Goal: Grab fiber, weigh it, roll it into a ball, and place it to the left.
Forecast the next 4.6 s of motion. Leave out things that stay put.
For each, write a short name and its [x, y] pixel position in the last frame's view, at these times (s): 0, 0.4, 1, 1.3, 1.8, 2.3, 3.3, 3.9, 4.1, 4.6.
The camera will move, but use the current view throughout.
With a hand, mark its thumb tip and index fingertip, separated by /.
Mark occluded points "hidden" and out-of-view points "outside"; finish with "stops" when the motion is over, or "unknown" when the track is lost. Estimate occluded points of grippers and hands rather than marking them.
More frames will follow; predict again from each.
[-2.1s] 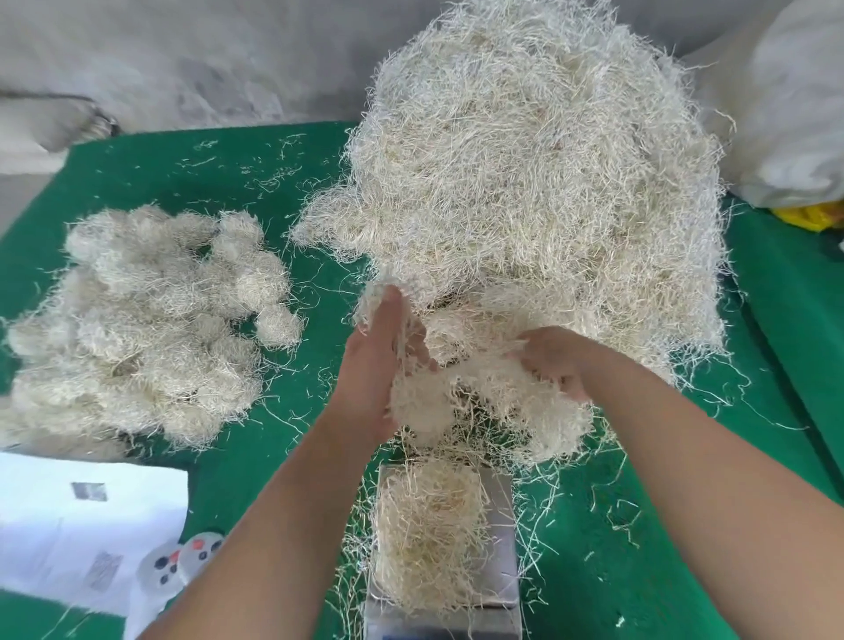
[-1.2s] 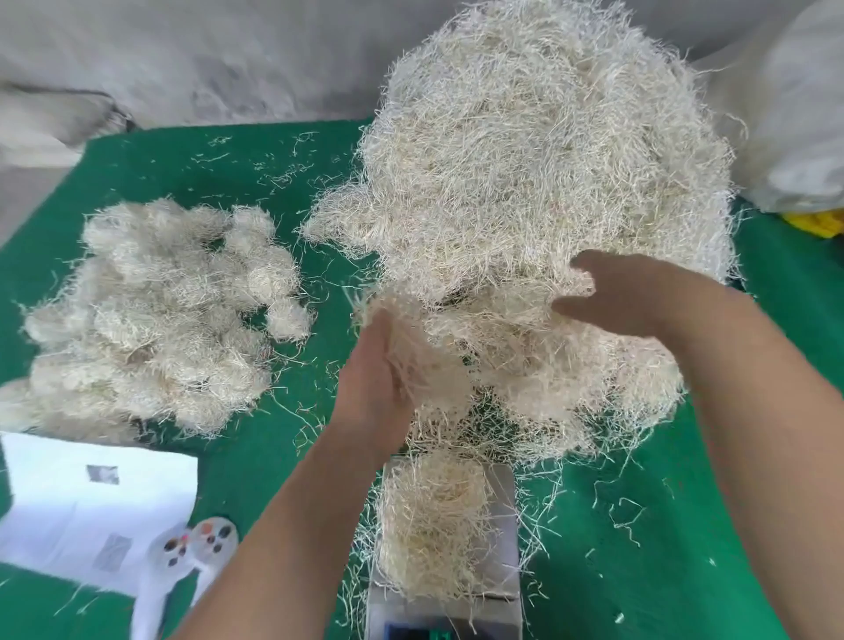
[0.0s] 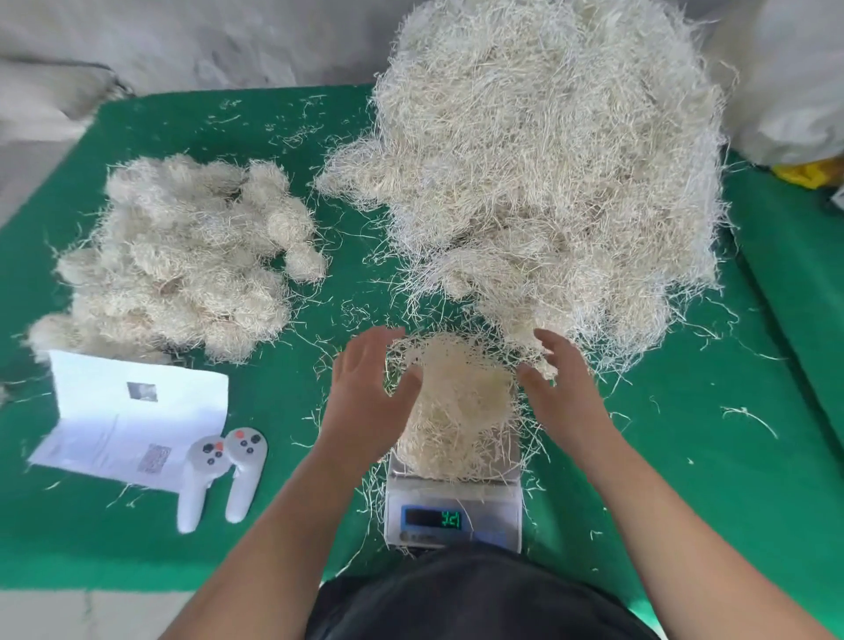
loose pale fiber tuft: [459, 376] [459, 376] [459, 376] [461, 372] [471, 322] [477, 317] [429, 282] [470, 315] [467, 323] [347, 334]
left hand: [418, 368]/[403, 328] [455, 397]/[460, 355] [426, 400]/[417, 360] [443, 379]/[415, 341] [445, 334]/[451, 335] [415, 338]/[418, 336] [381, 264]/[382, 264] [406, 305]/[405, 343] [391, 326]/[379, 350] [284, 370]/[300, 384]
right hand: [520, 365]/[536, 329] [462, 421]/[467, 351] [470, 415]/[482, 360] [500, 380]/[500, 383] [508, 327]/[505, 329] [559, 315]/[553, 318] [478, 302]/[476, 319] [531, 296]/[527, 284] [567, 287]/[560, 280] [616, 248]/[605, 239]

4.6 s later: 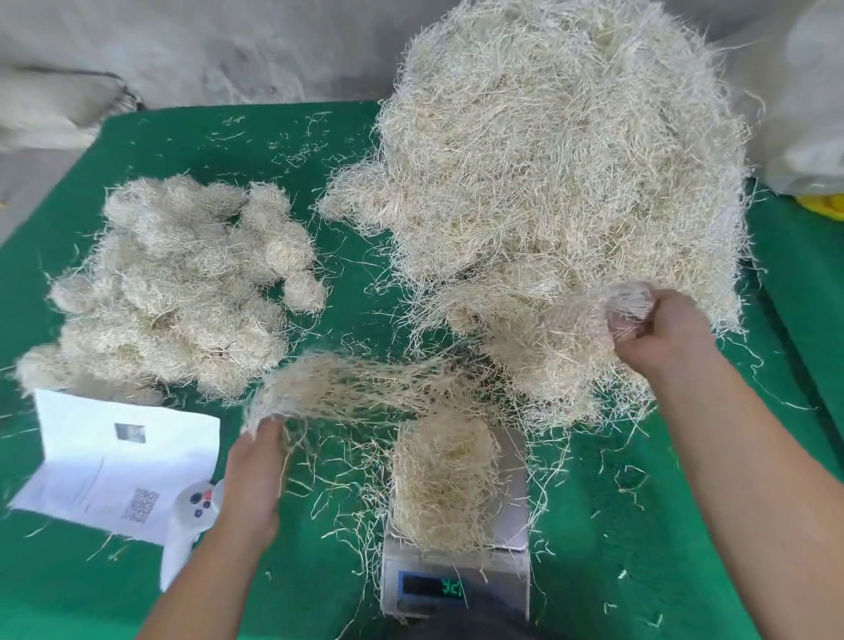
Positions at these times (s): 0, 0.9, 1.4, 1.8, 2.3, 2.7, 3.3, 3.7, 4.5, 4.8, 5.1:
loose pale fiber tuft: [343, 388] [450, 404] [459, 420] [461, 440] [461, 440] [461, 440] [487, 415] [479, 393] [430, 458] [433, 436] [421, 405]
left hand: [276, 423]/[293, 438] [423, 394]/[418, 370] [426, 423]/[410, 401] [376, 420]/[368, 400] [438, 448]/[441, 412] [413, 464]/[421, 430] [470, 430]/[460, 425] [413, 407]/[426, 401] [387, 489]/[408, 497] [422, 448]/[425, 408] [375, 376]/[395, 395]
right hand: [635, 298]/[623, 287] [485, 406]/[480, 407] [482, 417]/[495, 438] [500, 503]/[504, 414] [497, 459]/[497, 401] [495, 464]/[500, 409] [517, 406]/[507, 412] [536, 366]/[541, 362] [585, 223]/[596, 210] [585, 254]/[587, 232] [523, 355]/[501, 305]

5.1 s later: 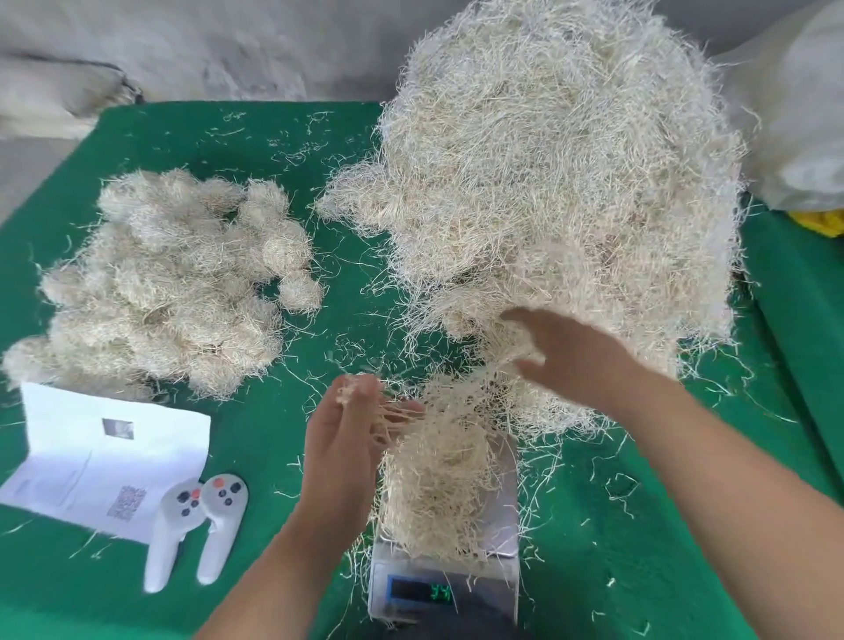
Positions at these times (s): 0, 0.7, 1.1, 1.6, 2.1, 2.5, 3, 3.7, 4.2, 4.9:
pale fiber clump: [439, 488] [439, 488] [439, 488] [439, 488] [439, 488] [439, 488] [439, 488] [422, 389] [433, 332] [469, 301]
loose pale fiber tuft: [415, 409] [483, 385] [449, 419] [444, 434] hidden hidden hidden hidden hidden hidden
left hand: [369, 378]/[389, 398] [461, 407]/[450, 429] [452, 465]/[449, 391] [458, 450]/[493, 404] [379, 454]/[390, 409] [425, 451]/[435, 420] [418, 455]/[415, 410] [399, 358]/[418, 364] [428, 275]/[478, 294] [485, 273]/[487, 230]
right hand: [517, 361]/[498, 310] [555, 322]/[541, 318] [580, 342]/[580, 282] [415, 512]/[415, 438] [492, 531]/[489, 439] [482, 484]/[504, 374] [470, 520]/[496, 400] [408, 422]/[457, 358] [456, 249]/[417, 286] [479, 274]/[429, 287]

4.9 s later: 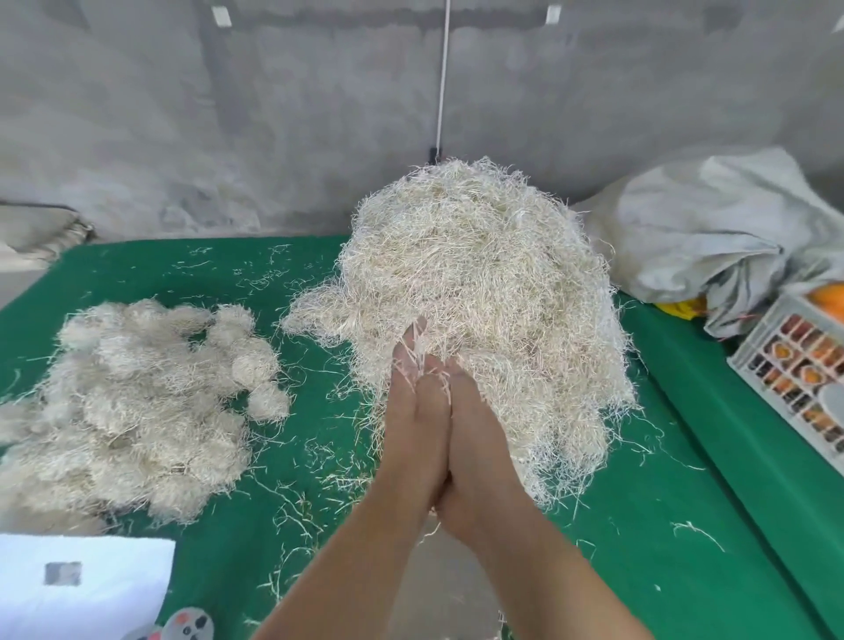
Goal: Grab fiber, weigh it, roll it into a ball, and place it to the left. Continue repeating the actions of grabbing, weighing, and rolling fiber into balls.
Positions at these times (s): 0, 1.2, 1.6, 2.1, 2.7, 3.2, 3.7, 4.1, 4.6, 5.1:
pale fiber clump: [430, 389] [420, 397] [396, 403] [371, 411] [281, 370] [222, 343] stops
pale fiber clump: hidden hidden hidden hidden hidden [441, 405] [469, 418] [461, 384] [447, 364] [432, 353]
left hand: [439, 368]/[436, 339] [430, 378]/[413, 335] [419, 366]/[451, 378] [389, 384]/[403, 408] [201, 343]/[178, 284] [394, 433]/[393, 406] [460, 411]/[453, 424] [456, 414]/[446, 400] [427, 350]/[411, 353] [395, 309]/[393, 320]
right hand: [435, 369]/[401, 382] [419, 384]/[404, 369] [429, 356]/[410, 411] [365, 382]/[371, 359] [364, 435]/[359, 428] [468, 456]/[483, 397] [489, 453]/[486, 441] [494, 431]/[491, 389] [480, 395]/[480, 368] [521, 400]/[522, 369]

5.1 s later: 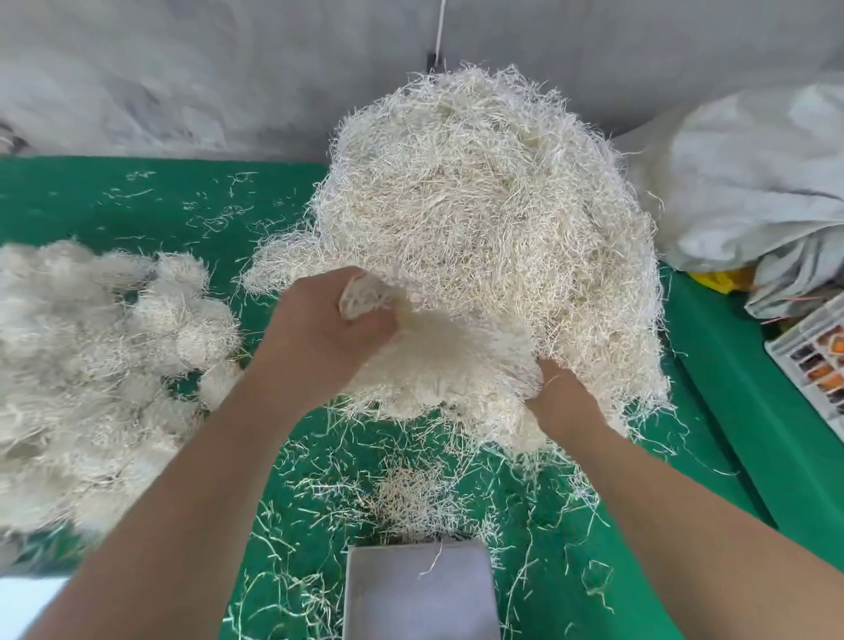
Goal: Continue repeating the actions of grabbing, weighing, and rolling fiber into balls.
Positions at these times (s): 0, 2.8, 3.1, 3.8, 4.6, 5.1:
pale fiber clump: [435, 346] [363, 443] [398, 409] [422, 610] [416, 621] outside
left hand: [390, 309]/[386, 325] [343, 393]/[340, 407] [391, 452]/[368, 424] [427, 620]/[413, 579] [381, 610]/[374, 591] [361, 613]/[348, 543]
right hand: [539, 400]/[542, 359] [508, 360]/[500, 301] [460, 401]/[487, 329] [433, 577]/[452, 537] [458, 631]/[462, 568] [478, 610]/[489, 542]

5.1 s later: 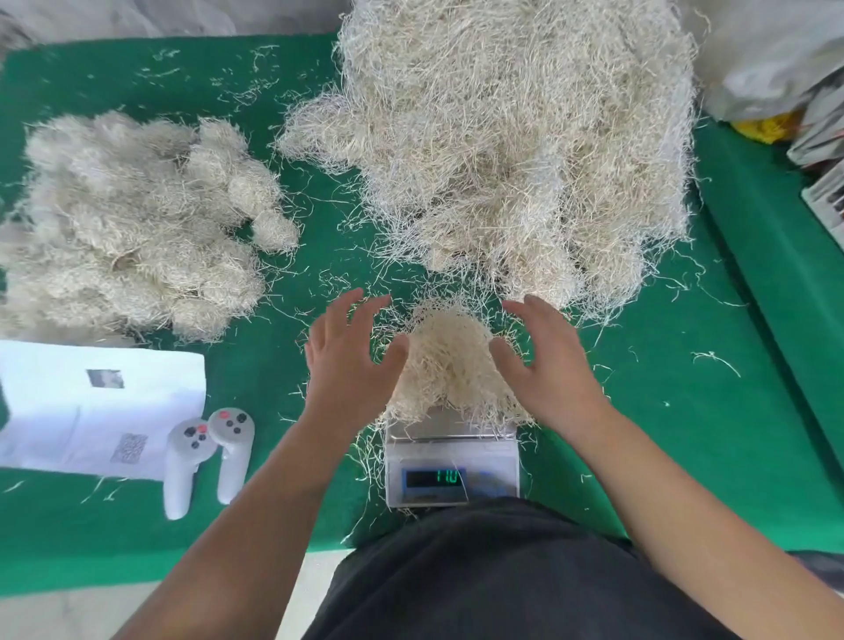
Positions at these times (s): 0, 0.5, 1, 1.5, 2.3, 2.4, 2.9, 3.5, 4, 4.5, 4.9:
pale fiber clump: [448, 363] [448, 363] [449, 349] [466, 262] [470, 223] [456, 238] [453, 216] [467, 203] [445, 214] [399, 197] hidden
left hand: [403, 335]/[390, 297] [436, 362]/[444, 335] [451, 343]/[440, 337] [464, 253]/[501, 251] [458, 145]/[496, 183] [428, 138]/[478, 186] [441, 181]/[490, 184] [462, 148]/[493, 162] [466, 164]/[450, 127] [431, 187]/[436, 180] [129, 135]/[74, 6]
right hand: [493, 345]/[504, 306] [479, 376]/[482, 325] [452, 390]/[445, 363] [457, 234]/[436, 240] [448, 208]/[444, 178] [447, 205]/[421, 206] [469, 161]/[443, 164] [459, 154]/[459, 103] [468, 163]/[436, 220] [429, 125]/[409, 132] [365, 231]/[381, 207]

